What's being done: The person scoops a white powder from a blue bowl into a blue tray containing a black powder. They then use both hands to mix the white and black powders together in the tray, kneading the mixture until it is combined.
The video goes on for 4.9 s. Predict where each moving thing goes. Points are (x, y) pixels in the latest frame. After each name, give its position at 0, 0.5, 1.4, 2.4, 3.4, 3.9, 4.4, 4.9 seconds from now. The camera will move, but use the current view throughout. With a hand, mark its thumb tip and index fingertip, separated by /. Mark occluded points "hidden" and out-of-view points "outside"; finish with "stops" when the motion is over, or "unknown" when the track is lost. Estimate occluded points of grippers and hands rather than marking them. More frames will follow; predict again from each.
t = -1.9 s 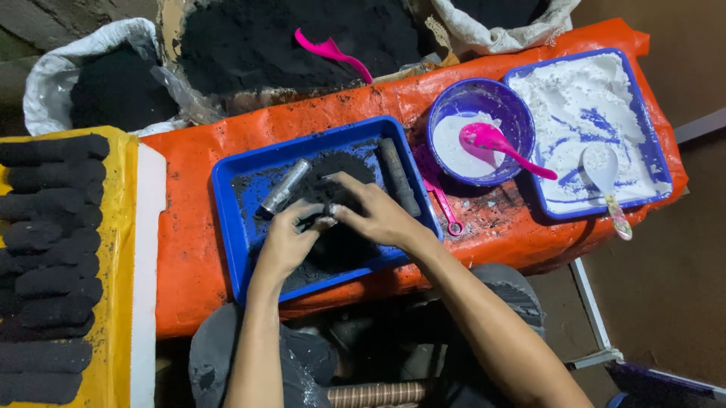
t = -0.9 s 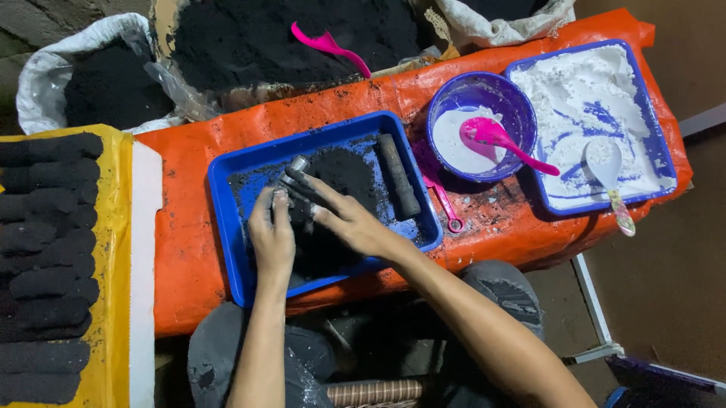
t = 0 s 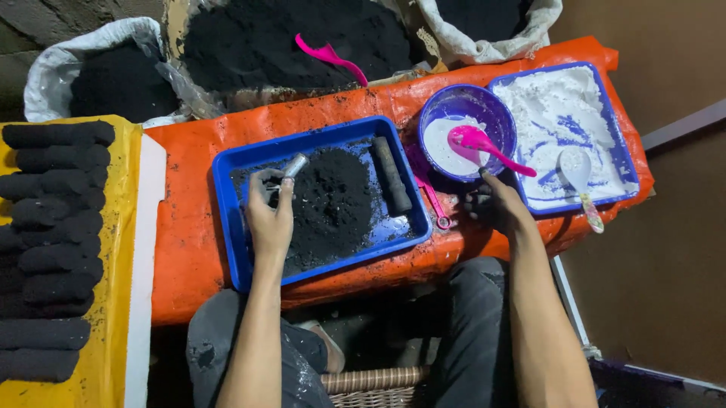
round blue plastic bowl: (467, 133) (457, 126) (276, 137) (293, 141) (295, 142) (299, 143) stops
pink plastic ladle: (484, 145) (480, 135) (300, 134) (326, 142) (327, 145) (332, 147) stops
left hand: (286, 179)/(282, 173) (314, 186)/(307, 175) (236, 172)/(236, 162) (254, 171)/(250, 156) (266, 171)/(253, 152) (268, 171)/(263, 157) (267, 169)/(261, 160) (276, 172)/(262, 162)
right hand: (479, 173)/(475, 189) (482, 167)/(484, 170) (337, 155)/(356, 136) (350, 142)/(356, 124) (350, 143)/(343, 137) (354, 147)/(349, 144) (351, 147)/(348, 149) (358, 148)/(356, 151)

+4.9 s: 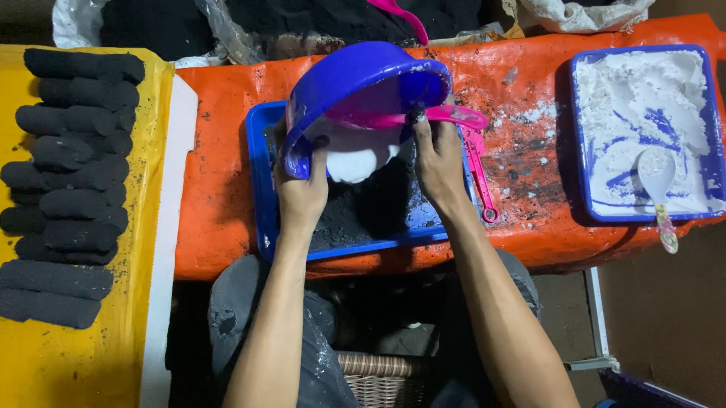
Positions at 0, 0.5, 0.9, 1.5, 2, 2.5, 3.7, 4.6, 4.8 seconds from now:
round blue plastic bowl: (364, 108) (367, 109) (366, 110) (364, 108) (363, 110) (363, 110) (354, 104) (349, 102) (358, 82)
left hand: (324, 139)/(310, 125) (327, 138)/(312, 121) (328, 138)/(313, 120) (329, 146)/(310, 125) (323, 141)/(300, 117) (324, 142)/(301, 119) (310, 137)/(299, 129) (305, 122)/(311, 117) (311, 124)/(316, 118)
right hand: (420, 121)/(414, 124) (420, 116)/(414, 122) (421, 121)/(415, 128) (421, 115)/(414, 132) (417, 118)/(411, 134) (420, 116)/(413, 131) (414, 119)/(419, 104) (394, 85)/(419, 70) (404, 77)/(432, 71)

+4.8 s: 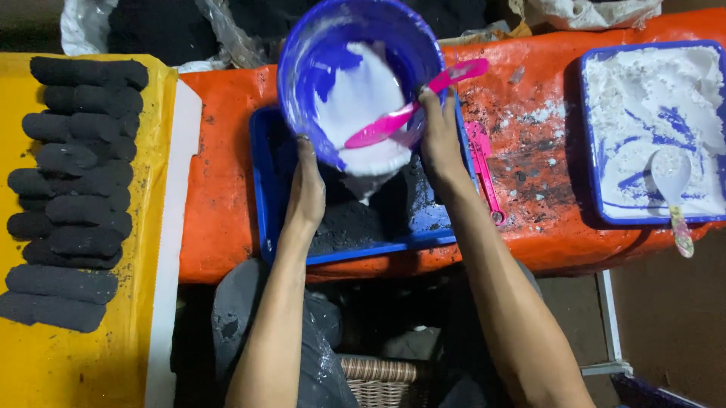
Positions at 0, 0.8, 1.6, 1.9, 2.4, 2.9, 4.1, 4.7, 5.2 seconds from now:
round blue plastic bowl: (360, 85) (369, 80) (421, 64) (492, 61) (549, 112) (550, 121) (541, 118) stops
pink plastic ladle: (405, 113) (408, 112) (453, 99) (515, 98) (569, 137) (560, 157) (554, 153) stops
shiny metal tube: hidden (331, 146) (331, 146) (331, 146) (331, 146) (331, 146) (303, 149) (291, 155) (291, 155)
left hand: (311, 129)/(317, 122) (360, 141)/(355, 154) (376, 181)/(383, 165) (383, 183)/(389, 165) (362, 191)/(390, 167) (370, 192)/(363, 183) (345, 206)/(343, 191) (343, 193)/(337, 185) (332, 190)/(327, 177)
right hand: (406, 80)/(436, 73) (417, 84)/(443, 89) (478, 83)/(475, 77) (545, 78)/(541, 89) (586, 118)/(591, 135) (605, 142)/(601, 149) (311, 144)/(298, 109) (317, 173)/(304, 142) (317, 147)/(310, 111)

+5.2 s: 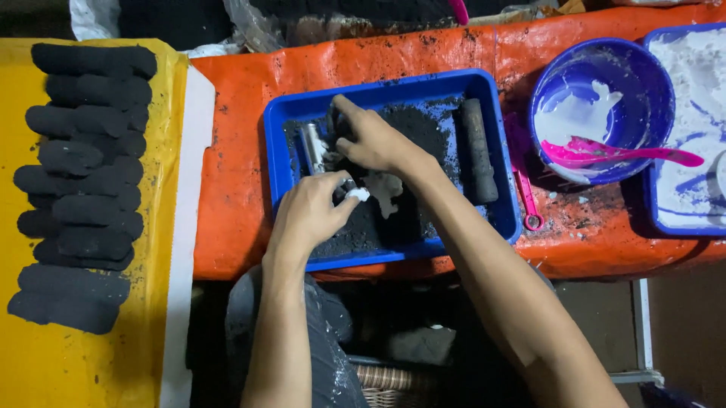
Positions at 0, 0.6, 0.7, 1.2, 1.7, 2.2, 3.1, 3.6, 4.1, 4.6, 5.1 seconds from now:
left hand: (355, 193)/(349, 176) (356, 206)/(348, 191) (355, 206)/(346, 194) (349, 207)/(335, 209) (348, 206)/(341, 186) (362, 183)/(346, 139) (374, 171)/(378, 152) (376, 168)/(373, 141) (399, 216)/(380, 149) (388, 204)/(386, 149) (379, 189)/(381, 151)
right hand: (338, 141)/(330, 101) (317, 160)/(331, 146) (319, 156)/(331, 147) (317, 155)/(327, 148) (338, 159)/(332, 143) (401, 183)/(396, 158) (409, 165)/(403, 157) (389, 163)/(382, 148) (387, 209)/(375, 201) (388, 205)/(386, 190) (383, 184)/(379, 165)

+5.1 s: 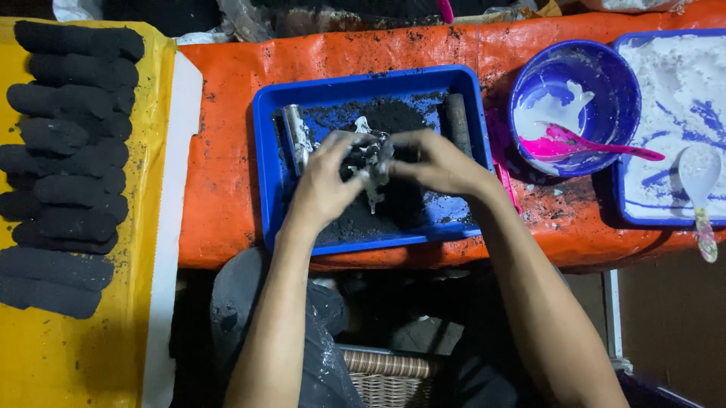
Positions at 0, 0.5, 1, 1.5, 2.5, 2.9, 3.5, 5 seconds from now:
left hand: (366, 175)/(368, 138) (329, 145)/(325, 129) (342, 156)/(335, 135) (355, 162)/(347, 131) (360, 162)/(356, 142) (360, 171)/(356, 146) (362, 169)/(351, 144) (363, 170)/(362, 139)
right hand: (370, 168)/(366, 151) (357, 190)/(351, 127) (350, 180)/(359, 134) (365, 161)/(365, 135) (376, 205)/(365, 136) (382, 192)/(369, 140) (375, 181)/(365, 151) (409, 168)/(399, 116)

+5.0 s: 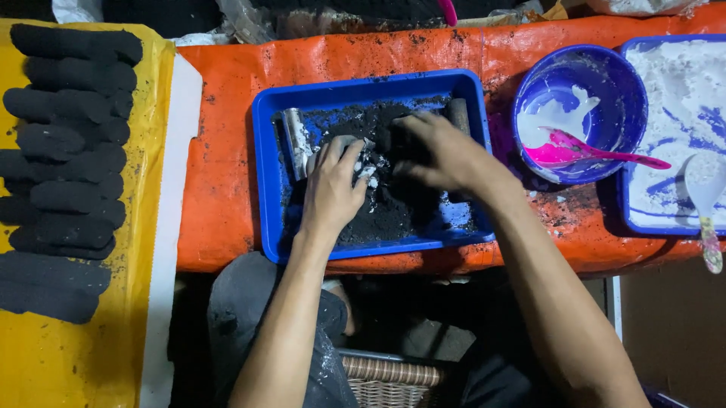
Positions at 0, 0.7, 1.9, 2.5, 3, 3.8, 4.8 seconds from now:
left hand: (364, 176)/(363, 145) (364, 183)/(350, 133) (373, 190)/(384, 166) (372, 178)/(372, 154) (387, 151)/(378, 137) (382, 163)/(378, 137) (387, 159)/(384, 139)
right hand: (411, 175)/(401, 121) (400, 194)/(383, 139) (399, 195)/(405, 159) (399, 176)/(395, 159) (416, 161)/(422, 115) (411, 162)/(410, 161) (405, 165)/(409, 168)

